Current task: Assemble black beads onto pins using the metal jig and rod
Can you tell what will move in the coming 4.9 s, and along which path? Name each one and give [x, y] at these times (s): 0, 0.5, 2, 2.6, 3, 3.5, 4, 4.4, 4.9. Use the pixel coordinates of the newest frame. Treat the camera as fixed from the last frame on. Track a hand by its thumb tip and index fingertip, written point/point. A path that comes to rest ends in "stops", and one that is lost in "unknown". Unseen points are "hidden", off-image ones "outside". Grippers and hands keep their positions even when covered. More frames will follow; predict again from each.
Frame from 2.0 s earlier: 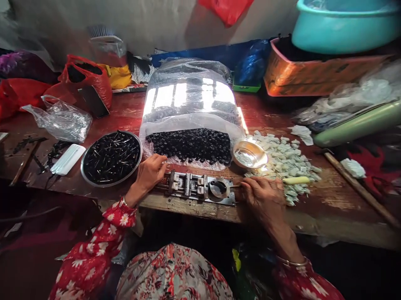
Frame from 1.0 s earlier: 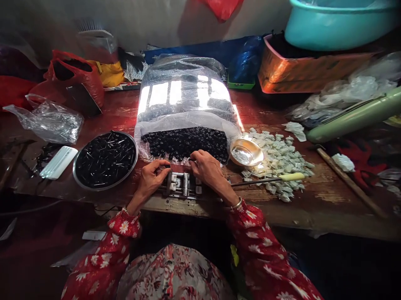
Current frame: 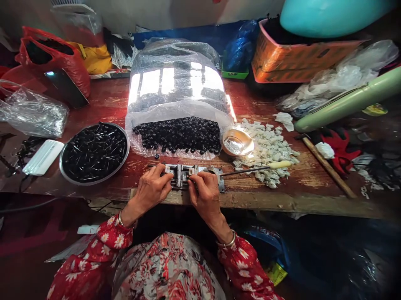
left hand: [167, 180]/[172, 177] [168, 179]/[172, 174] [169, 170]/[170, 169] [170, 170]/[172, 168] [170, 170]/[172, 168] [171, 177]/[171, 167] stops
right hand: [191, 181]/[188, 179] [190, 180]/[187, 179] [190, 169]/[189, 172] [190, 170]/[189, 173] [189, 169]/[189, 172] [191, 169]/[189, 172] [202, 163]/[198, 164] [237, 142]/[237, 145] [234, 144]/[232, 144]

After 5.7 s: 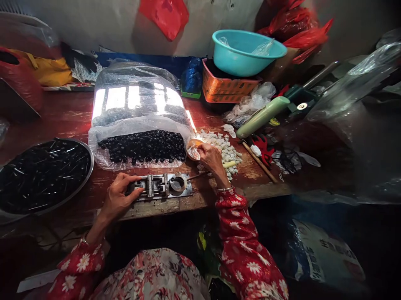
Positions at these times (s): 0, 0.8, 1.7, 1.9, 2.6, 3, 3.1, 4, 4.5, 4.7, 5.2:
metal lever rod with pale yellow handle: [223, 167] [223, 167] [223, 167] [223, 167] [205, 212] [202, 215] [199, 219] [184, 225] [193, 222] stops
left hand: [140, 187]/[140, 178] [146, 194]/[147, 192] [143, 191]/[146, 190] [142, 191]/[146, 189] [146, 195]/[141, 177] [147, 198]/[142, 176] [147, 199]/[142, 176] [148, 199]/[142, 176] [149, 199]/[143, 176] [150, 199]/[143, 178] [153, 191]/[153, 189]
right hand: [199, 150]/[196, 151] [157, 191]/[157, 195] [151, 180]/[150, 181] [172, 171]/[171, 170] [213, 220]/[206, 214] [207, 222]/[202, 229] [205, 224]/[200, 234] [185, 237]/[182, 251] [195, 232]/[194, 243] stops

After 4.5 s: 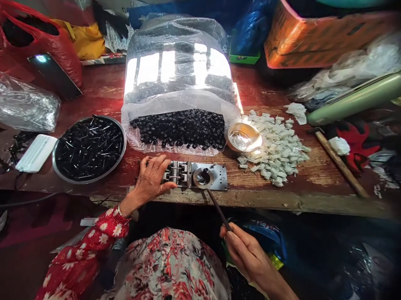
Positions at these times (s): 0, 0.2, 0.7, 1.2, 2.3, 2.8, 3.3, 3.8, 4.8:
metal lever rod with pale yellow handle: [224, 219] [223, 220] [224, 219] [225, 220] [214, 224] [215, 223] [220, 223] [231, 216] [232, 217]
left hand: [177, 185]/[172, 161] [178, 185]/[172, 162] [182, 178]/[183, 176] [181, 177]/[181, 177] [177, 188]/[173, 161] [169, 177]/[170, 173] [179, 178]/[180, 175] [181, 177]/[184, 175] [183, 176]/[183, 176]
right hand: [226, 230]/[222, 239] [226, 230]/[221, 238] [227, 229]/[222, 238] [227, 229]/[222, 237] [214, 232]/[207, 240] [216, 231]/[211, 238] [222, 230]/[217, 238] [237, 225]/[229, 232] [237, 225]/[231, 231]

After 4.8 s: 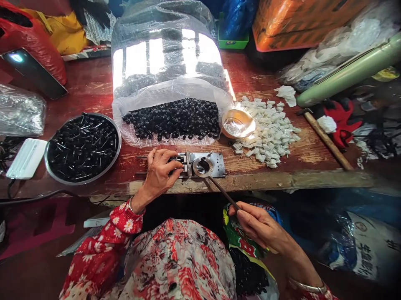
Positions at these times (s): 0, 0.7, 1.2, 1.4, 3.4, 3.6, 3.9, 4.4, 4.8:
metal lever rod with pale yellow handle: [231, 201] [221, 206] [219, 207] [215, 206] hidden [256, 172] [268, 157] [260, 149] [260, 149]
handful of black pins: hidden hidden hidden hidden [69, 159] [59, 165] [87, 164] [156, 137] [148, 149]
left hand: [182, 167]/[182, 167] [168, 174]/[164, 156] [175, 178]/[167, 153] [176, 178]/[168, 153] [81, 153]/[78, 152] [68, 156]/[69, 157] [97, 154]/[94, 152] [158, 139]/[157, 138] [159, 148]/[158, 145]
right hand: [236, 208]/[231, 214] [223, 216]/[219, 222] [220, 216]/[216, 224] [215, 217]/[211, 226] unknown

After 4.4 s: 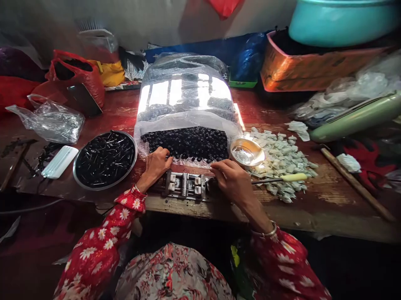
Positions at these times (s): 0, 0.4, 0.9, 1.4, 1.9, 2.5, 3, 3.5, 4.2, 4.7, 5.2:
handful of black pins: [168, 155] [160, 165] [166, 186] hidden hidden hidden hidden hidden hidden hidden hidden
left hand: [170, 157]/[169, 157] [169, 166]/[170, 163] [172, 184]/[178, 181] [173, 188]/[179, 184] [175, 188]/[178, 185] [173, 177]/[174, 175] [178, 158]/[179, 155] [172, 170]/[177, 168] [177, 178]/[179, 177] stops
right hand: [212, 168]/[209, 168] [197, 159]/[195, 160] [200, 177]/[201, 178] [194, 187]/[194, 190] [195, 187]/[194, 192] [203, 176]/[199, 177] [202, 158]/[200, 158] [204, 168]/[202, 169] [195, 177]/[194, 180] stops

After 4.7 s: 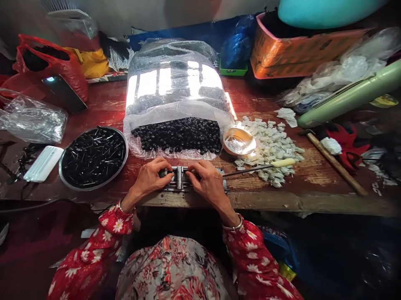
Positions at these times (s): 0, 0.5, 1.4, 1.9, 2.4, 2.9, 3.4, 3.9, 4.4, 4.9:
right hand: [189, 171]/[188, 173] [190, 170]/[189, 173] [190, 171]/[189, 173] [190, 170]/[188, 172] [188, 171]/[189, 173] [235, 139]/[228, 139] [233, 140]/[230, 138] [231, 142]/[228, 141] [232, 144]/[228, 139] [238, 138]/[234, 139]

